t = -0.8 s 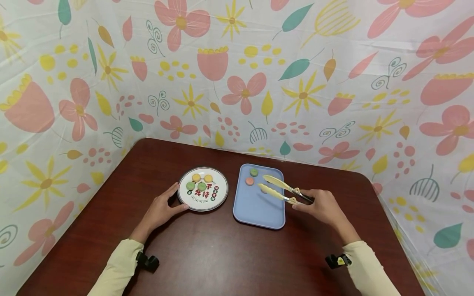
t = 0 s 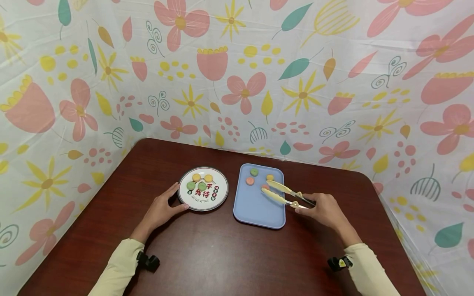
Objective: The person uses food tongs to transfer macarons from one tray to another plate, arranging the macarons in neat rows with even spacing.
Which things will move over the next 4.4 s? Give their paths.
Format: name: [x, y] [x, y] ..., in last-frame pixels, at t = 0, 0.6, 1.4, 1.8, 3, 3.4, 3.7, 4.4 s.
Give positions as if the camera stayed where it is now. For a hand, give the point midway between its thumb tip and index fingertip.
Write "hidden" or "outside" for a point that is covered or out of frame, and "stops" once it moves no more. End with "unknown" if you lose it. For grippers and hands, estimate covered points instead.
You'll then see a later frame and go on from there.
yellow-tipped food tongs: [288, 196] [288, 197] [289, 195] [286, 188] [243, 183] [237, 186] [236, 187] [244, 186]
pink macaron: [265, 187] [265, 187] [267, 184] [263, 178] [220, 177] [215, 182] [214, 184] [214, 186]
right hand: [306, 202] [305, 203] [306, 200] [303, 195] [261, 187] [254, 189] [254, 190] [262, 189]

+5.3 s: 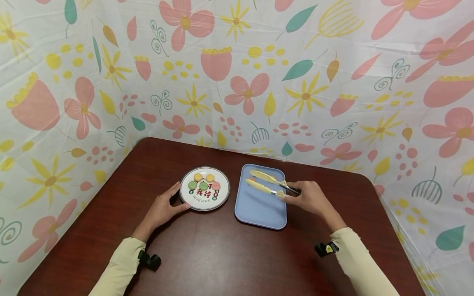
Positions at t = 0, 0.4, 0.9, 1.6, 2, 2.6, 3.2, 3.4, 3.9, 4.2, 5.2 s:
yellow-tipped food tongs: [273, 185] [274, 189] [273, 189] [274, 190] [274, 189] [264, 183] [235, 191] [228, 192] [220, 196] [219, 196] [249, 181]
pink macaron: [253, 179] [253, 179] [253, 179] [252, 180] [252, 178] [241, 175] [211, 184] [202, 187] [196, 192] [195, 192] [196, 196]
right hand: [291, 192] [294, 195] [291, 194] [291, 195] [291, 194] [283, 190] [253, 195] [245, 196] [238, 198] [238, 199] [268, 187]

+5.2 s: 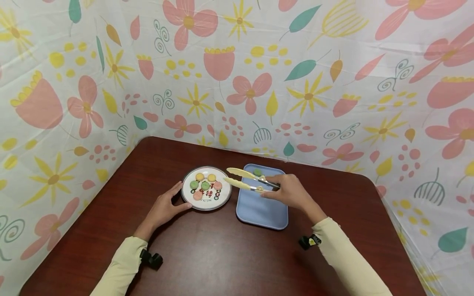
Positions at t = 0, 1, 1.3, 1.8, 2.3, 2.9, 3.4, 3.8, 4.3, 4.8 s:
yellow-tipped food tongs: [251, 181] [293, 182] [295, 184] [295, 185] [294, 185] [295, 186] [297, 182] [290, 180] [269, 183] [248, 191]
yellow macaron: [273, 178] [273, 178] [273, 178] [273, 178] [273, 178] [275, 177] [275, 173] [267, 170] [244, 175] [223, 185]
right hand: [269, 187] [311, 188] [312, 190] [313, 191] [311, 191] [312, 191] [315, 189] [308, 186] [288, 189] [266, 196]

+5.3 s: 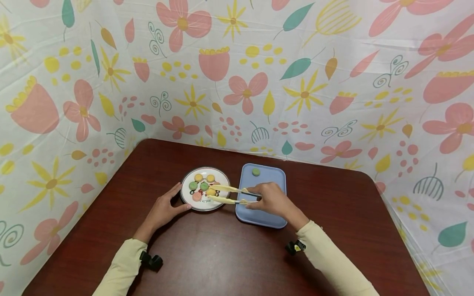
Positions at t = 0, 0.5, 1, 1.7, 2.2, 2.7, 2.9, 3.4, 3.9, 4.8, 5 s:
yellow-tipped food tongs: [235, 195] [231, 196] [231, 197] [250, 187] [271, 183] [278, 182] [278, 182] [277, 180] [276, 180] [282, 179] [281, 180]
right hand: [253, 198] [250, 200] [249, 201] [269, 193] [289, 189] [296, 188] [297, 187] [296, 185] [294, 184] [300, 184] [299, 185]

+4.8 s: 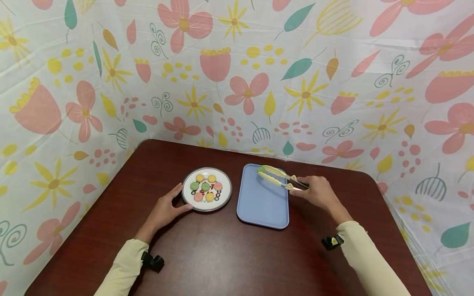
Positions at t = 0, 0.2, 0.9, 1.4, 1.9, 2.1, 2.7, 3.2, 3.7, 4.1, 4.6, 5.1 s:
yellow-tipped food tongs: [283, 179] [282, 180] [260, 190] [249, 196] [246, 197] [245, 198] [247, 198] [263, 193] [287, 192] [304, 193] [320, 195] [331, 198]
green macaron: [261, 169] [259, 170] [234, 183] [224, 190] [222, 193] [222, 193] [217, 194] stops
right hand: [301, 185] [300, 186] [278, 196] [268, 201] [265, 201] [264, 202] [266, 202] [281, 200] [303, 203] [319, 203] [332, 211] [342, 211]

